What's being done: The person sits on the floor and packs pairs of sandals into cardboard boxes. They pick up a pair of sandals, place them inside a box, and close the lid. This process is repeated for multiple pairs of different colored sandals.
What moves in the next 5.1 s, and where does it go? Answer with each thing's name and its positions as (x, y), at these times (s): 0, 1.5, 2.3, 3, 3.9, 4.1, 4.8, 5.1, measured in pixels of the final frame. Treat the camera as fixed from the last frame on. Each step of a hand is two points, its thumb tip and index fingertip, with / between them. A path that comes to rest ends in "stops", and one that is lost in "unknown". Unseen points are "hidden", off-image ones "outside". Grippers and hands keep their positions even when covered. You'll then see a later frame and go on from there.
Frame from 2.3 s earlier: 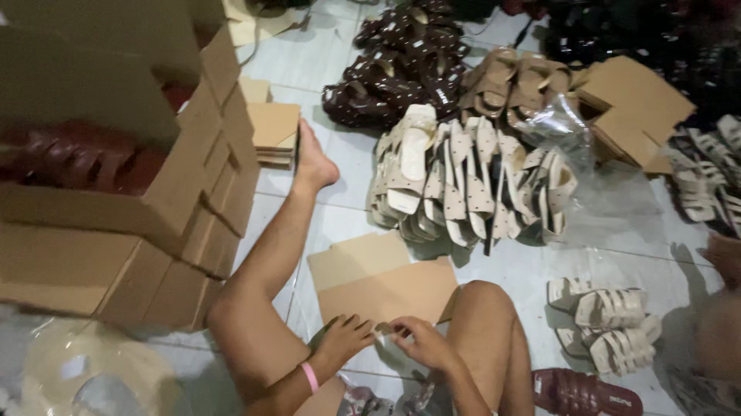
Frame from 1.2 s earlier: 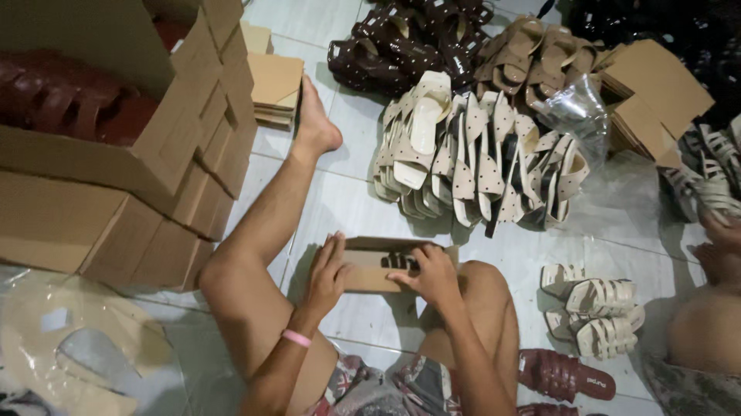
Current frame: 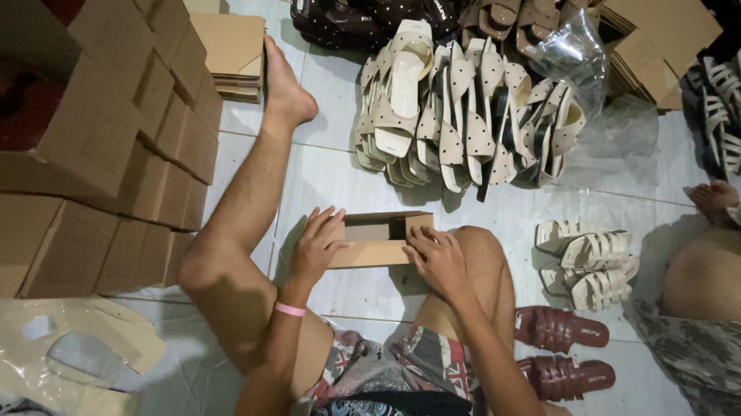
brown cardboard shoe box: (376, 239) (358, 230) (369, 237) (369, 237) (369, 237) (369, 237) (376, 238) (367, 236)
maroon strappy sandal: (559, 329) (559, 329) (554, 330) (496, 307) (385, 259) (382, 254) (388, 253) (379, 251)
maroon strappy sandal: (564, 377) (564, 377) (554, 371) (492, 342) (479, 306) (480, 307) (465, 281) (451, 271)
left hand: (345, 243)/(340, 214) (318, 204)/(314, 209) (335, 242)/(332, 239) (438, 309)/(447, 286) (332, 282)/(344, 266) (329, 275)/(331, 261) (335, 264)/(345, 232) (331, 257)/(337, 250)
right hand: (408, 251)/(410, 237) (426, 281)/(423, 252) (540, 349)/(557, 347) (483, 337)/(498, 343) (466, 344)/(476, 328) (472, 340)/(480, 329) (488, 317)/(488, 310) (459, 308)/(463, 294)

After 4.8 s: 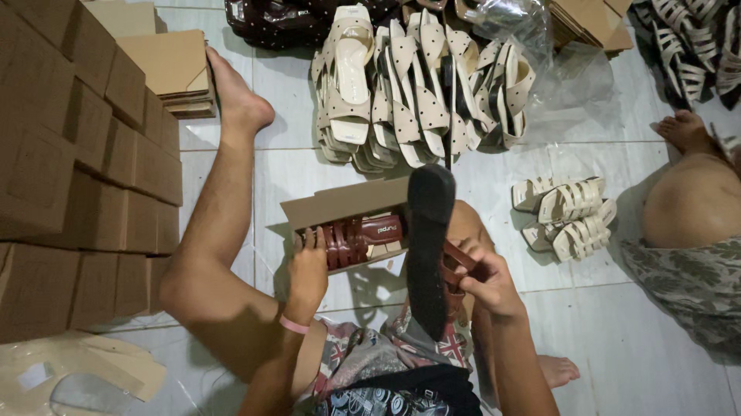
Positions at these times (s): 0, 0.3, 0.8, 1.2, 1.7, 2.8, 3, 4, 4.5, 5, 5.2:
brown cardboard shoe box: (350, 225) (344, 225) (342, 216) (342, 216) (342, 216) (337, 222) (327, 231) outside outside outside outside
maroon strappy sandal: (351, 239) (348, 239) (318, 231) (318, 231) (318, 231) (312, 261) (293, 291) hidden hidden hidden hidden
maroon strappy sandal: (432, 252) (410, 246) (369, 241) (380, 232) (359, 239) (344, 233) (328, 241) outside outside outside outside
left hand: (314, 259)/(317, 225) (312, 252)/(317, 244) (313, 241)/(313, 211) (347, 282)/(345, 244) (336, 261)/(335, 224) (311, 255)/(298, 227) (319, 266)/(263, 241) (23, 279)/outside outside (208, 279)/(159, 283) (289, 259)/(271, 244)
right hand: (461, 283)/(462, 276) (428, 280)/(430, 266) (406, 277)/(391, 271) (394, 277)/(388, 279) (411, 211)/(413, 192) (390, 227)/(390, 200) (380, 228)/(391, 200) (50, 230)/(41, 163) (22, 247)/(2, 172) (287, 251)/(283, 236) (306, 250)/(306, 237)

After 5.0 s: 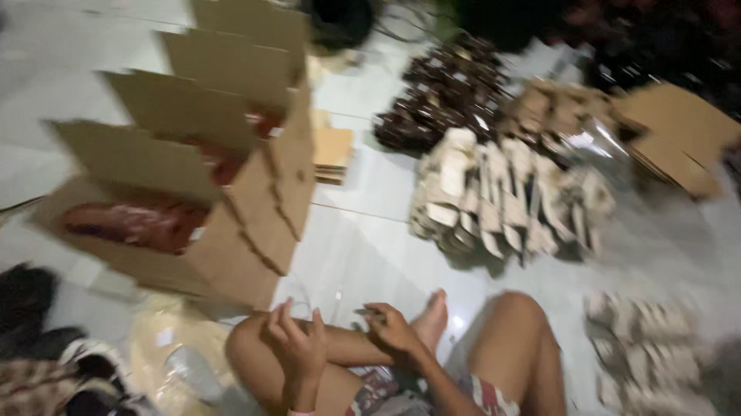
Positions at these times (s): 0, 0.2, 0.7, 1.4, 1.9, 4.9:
left hand: (315, 309)/(286, 299) (369, 320)/(357, 304) (382, 321)/(374, 304) (366, 315)/(364, 312) (364, 286)/(348, 278) (429, 269)/(413, 257)
right hand: (365, 317)/(364, 305) (380, 322)/(381, 312) (378, 326)/(379, 304) (374, 312)/(375, 311) (377, 315)/(375, 311) (646, 290)/(685, 285)

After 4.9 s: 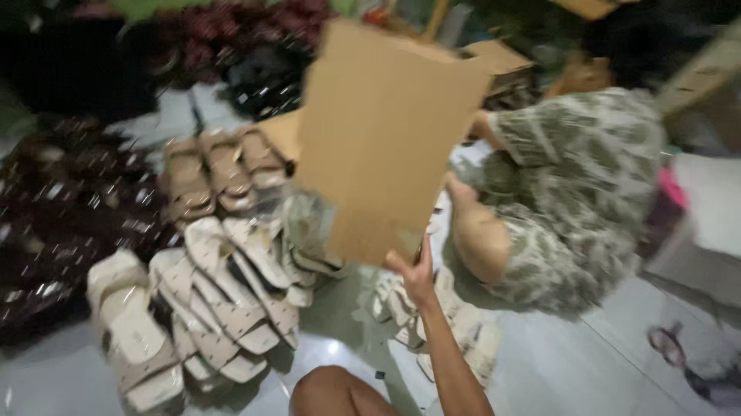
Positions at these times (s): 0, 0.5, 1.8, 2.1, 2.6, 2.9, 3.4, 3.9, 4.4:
stack of flat cardboard boxes: (388, 144) outside (227, 402) (270, 415) outside outside outside outside outside
left hand: (214, 382)/(182, 387) (235, 402)/(207, 399) outside outside outside outside outside outside outside
right hand: (390, 255)/(407, 228) outside (391, 390)/(382, 322) (352, 415)/(347, 344) (340, 402)/(344, 340) (323, 415)/(321, 382) (330, 380)/(329, 372) (355, 377)/(350, 359) (366, 379)/(370, 345)

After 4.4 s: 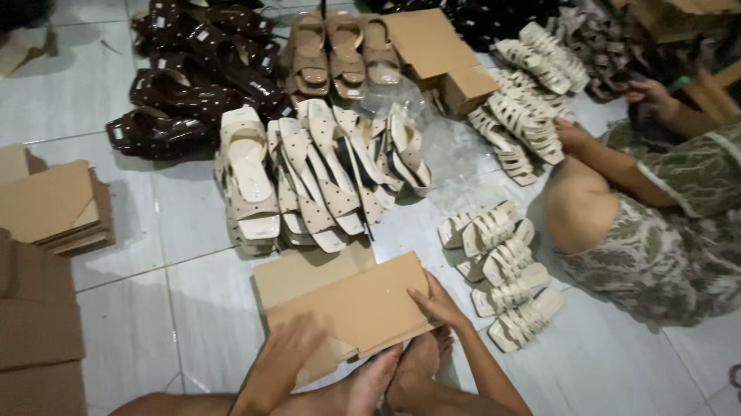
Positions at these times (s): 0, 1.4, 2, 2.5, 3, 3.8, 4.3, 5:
stack of flat cardboard boxes: (342, 303) (306, 270) stops
brown cardboard shoe box: (345, 307) (348, 311) (358, 302) (381, 289) (383, 285) (362, 304) (342, 303) (344, 309)
left hand: (300, 357)/(317, 326) (308, 333)/(309, 303) (322, 325)/(325, 311) unknown
right hand: (410, 290)/(420, 266) (366, 318)/(374, 293) (378, 316)/(381, 299) (405, 306)/(405, 294) (407, 302)/(404, 292) (398, 315)/(408, 283) (414, 340)/(393, 328) (494, 256)/(510, 242)

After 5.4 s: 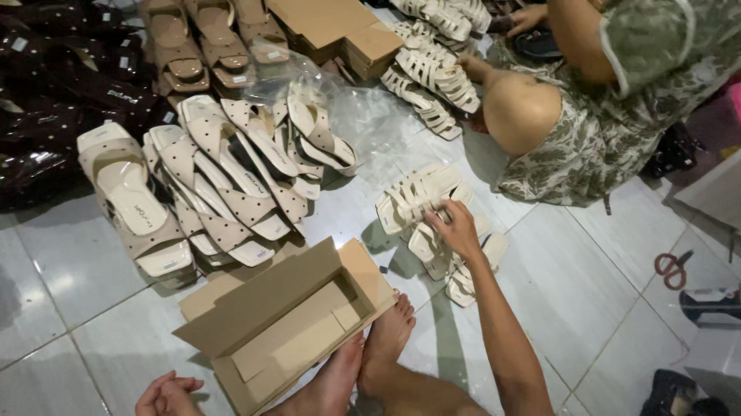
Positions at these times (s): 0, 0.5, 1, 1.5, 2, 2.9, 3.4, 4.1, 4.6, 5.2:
brown cardboard shoe box: (280, 325) (280, 325) (280, 325) (280, 325) (280, 325) (280, 325) (278, 315) (282, 324) (301, 306) (307, 310)
cream strappy sandal: (419, 196) (357, 298) (301, 303) (287, 329) (302, 327) (304, 314) (283, 321) (281, 321) (296, 293) (304, 294)
cream strappy sandal: (438, 235) (380, 308) (377, 282) (445, 276) (428, 250) (328, 322) (302, 328) (291, 337) (303, 313) (305, 317)
left hand: (169, 381)/(170, 380) (328, 362)/(318, 324) (265, 348)/(273, 327) (246, 359)/(247, 332) (259, 377)/(262, 327) (293, 348)/(289, 336) (273, 328)/(268, 330) (248, 351)/(236, 345) (244, 355)/(228, 316) (259, 361)/(243, 324)
right hand: (429, 217)/(438, 206) (363, 315)/(373, 305) (395, 298)/(409, 275) (474, 250)/(460, 239) (471, 255)/(451, 240) (390, 262)/(359, 268) (344, 312)/(335, 288) (353, 304)/(344, 285) (378, 299)/(366, 261) (376, 311)/(360, 267)

